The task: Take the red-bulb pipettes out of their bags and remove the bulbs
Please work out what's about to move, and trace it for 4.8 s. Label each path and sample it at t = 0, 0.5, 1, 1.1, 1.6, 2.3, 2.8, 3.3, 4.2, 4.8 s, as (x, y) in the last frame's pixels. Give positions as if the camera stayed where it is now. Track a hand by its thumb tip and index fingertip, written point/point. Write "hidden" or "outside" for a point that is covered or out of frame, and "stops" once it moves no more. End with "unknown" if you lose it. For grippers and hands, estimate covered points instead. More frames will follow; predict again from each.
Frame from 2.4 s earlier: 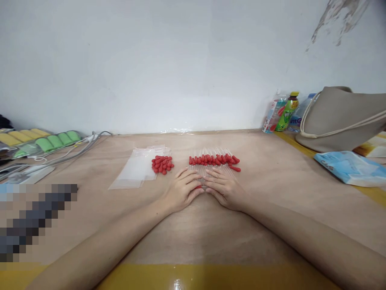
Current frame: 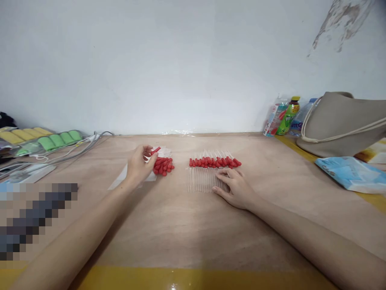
red rubber bulb: (156, 151) (159, 161) hidden hidden hidden hidden hidden hidden hidden hidden
red rubber bulb: hidden hidden hidden hidden hidden (195, 182) (199, 188) (199, 189) (197, 196) (185, 185)
clear pipette tube: hidden hidden hidden hidden hidden (209, 183) (209, 188) (207, 189) (206, 196) (228, 168)
left hand: (157, 154)/(153, 149) (167, 160)/(162, 160) (183, 160)/(180, 162) (189, 160)/(185, 163) (191, 158)/(187, 163) (190, 186)/(188, 188) (199, 190)/(200, 181) (201, 190)/(201, 189) (198, 196)/(199, 198) (184, 185)/(186, 186)
right hand: (215, 188)/(215, 178) (217, 188)/(214, 178) (223, 178)/(218, 173) (227, 174)/(221, 172) (236, 169)/(229, 164) (215, 190)/(211, 175) (211, 189)/(206, 185) (210, 192)/(204, 189) (219, 198)/(206, 195) (235, 172)/(230, 167)

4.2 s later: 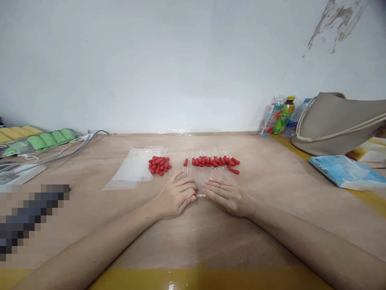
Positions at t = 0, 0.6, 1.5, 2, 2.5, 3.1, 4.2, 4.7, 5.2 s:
red rubber bulb: (194, 196) (182, 185) (147, 152) (148, 154) hidden hidden hidden hidden hidden
clear pipette tube: (203, 196) (225, 168) (220, 178) hidden hidden hidden hidden hidden hidden
red rubber bulb: (186, 163) (186, 163) (186, 163) (186, 163) (186, 163) (186, 163) (190, 185) (194, 191) (192, 198)
clear pipette tube: (188, 154) (188, 154) (188, 154) (188, 154) (188, 154) (189, 154) (205, 184) (203, 191) (201, 197)
left hand: (195, 196)/(196, 198) (181, 185)/(183, 186) (149, 153)/(146, 147) (150, 155)/(147, 154) (148, 155)/(148, 157) (188, 159)/(182, 162) (185, 186)/(184, 188) (197, 198)/(198, 188) (194, 196)/(194, 198)
right hand: (216, 197)/(203, 194) (231, 171)/(227, 166) (217, 181)/(218, 177) (216, 181)/(217, 176) (217, 179)/(218, 175) (235, 163)/(234, 170) (223, 173)/(221, 164) (206, 192)/(203, 190) (207, 198)/(204, 197)

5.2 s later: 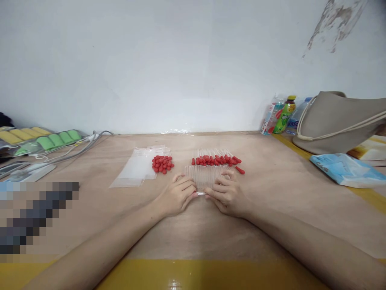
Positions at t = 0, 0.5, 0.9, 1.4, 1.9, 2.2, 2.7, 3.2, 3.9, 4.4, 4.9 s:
red rubber bulb: (194, 194) (192, 195) (148, 151) (149, 154) (150, 160) hidden hidden hidden hidden hidden hidden
clear pipette tube: (203, 193) (202, 195) (209, 168) (185, 169) hidden hidden hidden hidden hidden hidden hidden
left hand: (196, 193)/(196, 195) (192, 194)/(192, 195) (148, 154)/(151, 152) (152, 154)/(148, 153) (148, 153)/(149, 159) (160, 151)/(160, 152) (201, 164)/(201, 158) (201, 163)/(203, 158) (209, 186)/(215, 176) (215, 188)/(218, 174) (195, 163)/(195, 160)
right hand: (208, 195)/(206, 194) (212, 195)/(206, 192) (217, 173)/(211, 168) (185, 178)/(184, 178) (175, 181)/(185, 178) (209, 178)/(209, 175) (218, 195)/(214, 172) (216, 191)/(212, 172) (215, 190)/(212, 172) (220, 186)/(214, 172) (226, 178)/(221, 168)

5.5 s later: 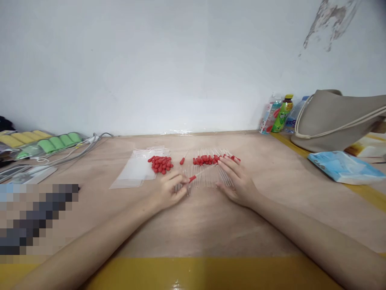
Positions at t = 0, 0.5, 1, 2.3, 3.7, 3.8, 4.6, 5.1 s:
red rubber bulb: (192, 179) (201, 187) (200, 186) (163, 158) hidden hidden hidden hidden
clear pipette tube: (206, 170) (213, 187) (212, 186) (202, 179) (214, 176) hidden hidden hidden
red rubber bulb: (182, 161) (182, 161) (182, 161) (182, 161) (180, 156) (181, 155) (192, 188) (190, 192)
clear pipette tube: (187, 153) (187, 153) (187, 153) (187, 153) (186, 149) (190, 148) (199, 188) (198, 193)
left hand: (185, 185)/(189, 184) (193, 201)/(195, 177) (188, 188)/(192, 174) (164, 160)/(169, 157) (181, 154)/(178, 156) (182, 155)/(179, 156) (194, 191)/(197, 188) (192, 195)/(193, 197)
right hand: (219, 184)/(218, 164) (217, 187)/(214, 187) (216, 187)/(214, 187) (206, 182)/(205, 184) (214, 178)/(213, 174) (217, 177)/(215, 168) (203, 193)/(197, 187) (205, 197)/(197, 193)

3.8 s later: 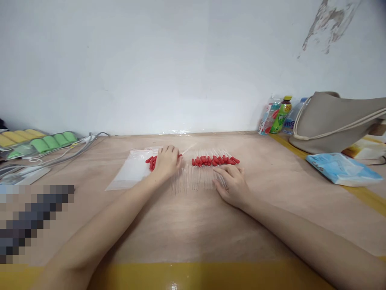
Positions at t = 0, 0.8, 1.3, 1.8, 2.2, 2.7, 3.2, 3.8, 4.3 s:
red rubber bulb: (180, 156) (191, 191) (189, 195) (187, 198) (148, 161) (145, 160) hidden hidden hidden
clear pipette tube: (189, 149) (199, 191) (198, 196) (198, 198) (206, 180) (190, 170) hidden hidden hidden
left hand: (181, 156)/(178, 156) (192, 193)/(196, 190) (191, 197)/(192, 198) (191, 200)/(191, 200) (150, 161)/(155, 158) (147, 160)/(145, 151) (184, 193)/(181, 171) (185, 191)/(188, 175) (182, 180)/(183, 168)
right hand: (216, 178)/(214, 170) (202, 194)/(195, 189) (205, 199)/(196, 195) (209, 200)/(197, 196) (216, 183)/(210, 179) (196, 174)/(192, 174) (184, 180)/(186, 179) (195, 162)/(200, 162) (200, 154)/(200, 157)

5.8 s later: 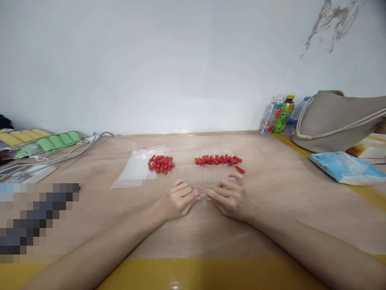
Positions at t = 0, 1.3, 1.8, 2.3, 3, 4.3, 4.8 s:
red rubber bulb: (209, 196) (239, 168) (236, 171) stops
clear pipette tube: (200, 196) (173, 168) (175, 175) hidden hidden hidden hidden
red rubber bulb: hidden hidden (239, 161) (238, 159) (230, 150) (207, 194) (209, 196)
clear pipette tube: hidden hidden (232, 153) (231, 152) (221, 144) (199, 194) (201, 196)
left hand: (198, 197)/(198, 198) (169, 172)/(172, 173) (181, 184)/(179, 175) (181, 188)/(183, 175) (181, 184)/(186, 175) (198, 195)/(202, 195) (196, 197)/(200, 197)
right hand: (211, 195)/(205, 194) (241, 166)/(243, 166) (237, 166)/(238, 168) (234, 161)/(234, 159) (235, 151)/(231, 151) (209, 196)/(203, 193) (215, 198)/(205, 196)

